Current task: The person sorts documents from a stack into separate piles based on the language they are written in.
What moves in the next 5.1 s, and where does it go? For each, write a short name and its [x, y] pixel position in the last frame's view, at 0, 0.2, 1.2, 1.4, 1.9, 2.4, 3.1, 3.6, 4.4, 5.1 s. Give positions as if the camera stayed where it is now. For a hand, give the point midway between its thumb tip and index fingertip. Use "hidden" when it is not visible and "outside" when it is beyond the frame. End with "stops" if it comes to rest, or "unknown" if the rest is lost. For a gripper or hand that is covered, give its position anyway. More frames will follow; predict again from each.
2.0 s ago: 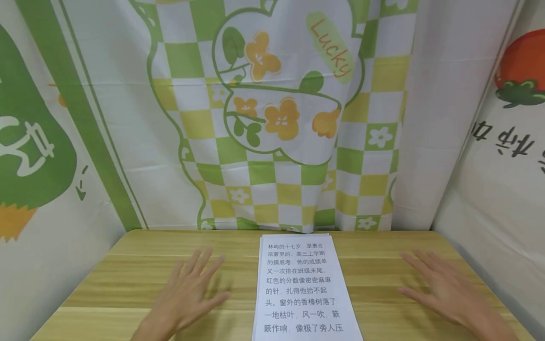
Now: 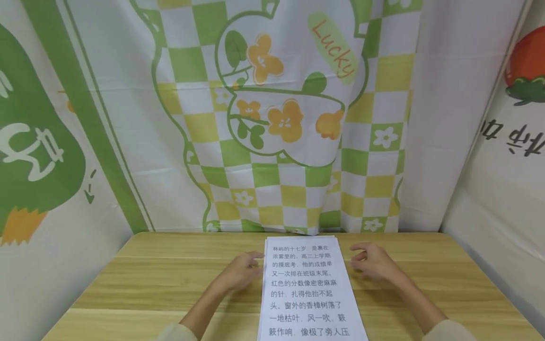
white sheet with Chinese text: [307, 289] [307, 289] [306, 289] [306, 289] [304, 288] [302, 287] [299, 288] [287, 286] [265, 285] [252, 285]
left hand: [257, 260] [258, 260] [261, 263] [262, 263] [262, 261] [260, 258] [254, 262] [241, 259] [222, 258] [213, 258]
right hand: [341, 254] [337, 255] [332, 257] [332, 257] [331, 256] [331, 258] [326, 256] [315, 252] [295, 250] [284, 251]

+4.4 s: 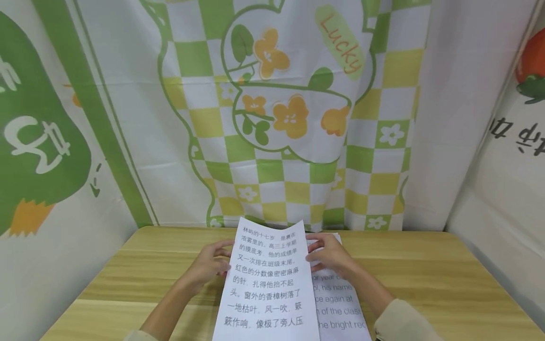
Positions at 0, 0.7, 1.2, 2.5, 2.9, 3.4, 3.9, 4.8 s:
white sheet with Chinese text: [268, 280] [255, 280] [242, 281] [213, 281] [207, 281] stops
left hand: [226, 253] [217, 253] [205, 252] [175, 251] [171, 251] [168, 255] [166, 259] [170, 257]
right hand: [299, 246] [287, 247] [274, 248] [251, 255] [245, 253] stops

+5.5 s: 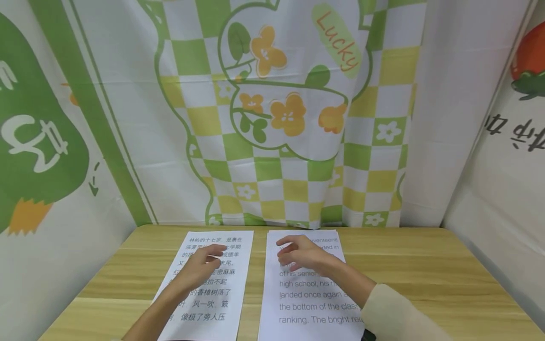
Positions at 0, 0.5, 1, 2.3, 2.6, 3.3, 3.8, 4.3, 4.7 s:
left hand: [218, 253] [237, 262] [246, 262] [257, 257] stops
right hand: [270, 250] [302, 250] [326, 246] [331, 245] stops

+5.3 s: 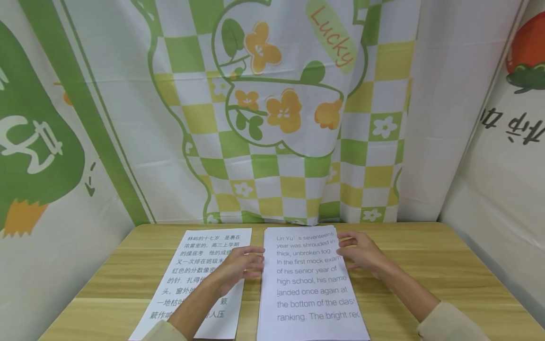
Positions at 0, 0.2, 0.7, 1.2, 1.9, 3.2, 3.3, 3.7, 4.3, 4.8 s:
white sheet with English text: [307, 280] [307, 280] [307, 280] [309, 281] [313, 280] [341, 278] [345, 278] [357, 277] [372, 278] [384, 278]
left hand: [256, 253] [256, 252] [258, 250] [260, 255] [263, 257] [288, 256] [291, 254] [301, 253] [316, 252] [327, 254]
right hand: [328, 242] [329, 243] [333, 244] [333, 249] [336, 248] [365, 246] [367, 245] [377, 245] [392, 245] [403, 244]

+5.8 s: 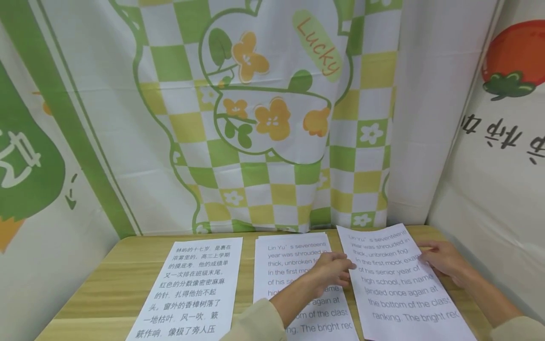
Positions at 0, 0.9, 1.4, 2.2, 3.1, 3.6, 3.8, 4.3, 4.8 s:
left hand: [342, 258] [346, 262] [344, 264] [315, 262] [271, 261] [259, 261] [254, 260] stops
right hand: [407, 247] [414, 251] [407, 246] [371, 248] [349, 250] [339, 252] [335, 252] [331, 251] [330, 249]

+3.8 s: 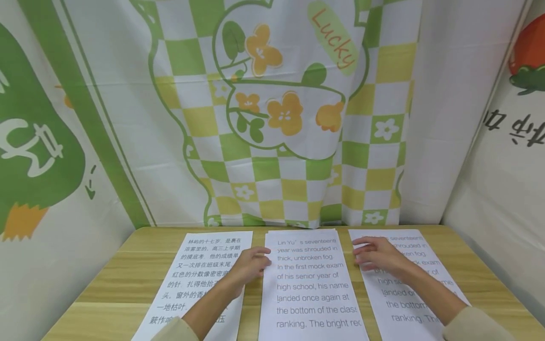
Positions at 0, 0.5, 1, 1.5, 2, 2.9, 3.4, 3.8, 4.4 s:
right hand: [346, 249] [341, 248] [340, 246] [338, 246] [334, 248] stops

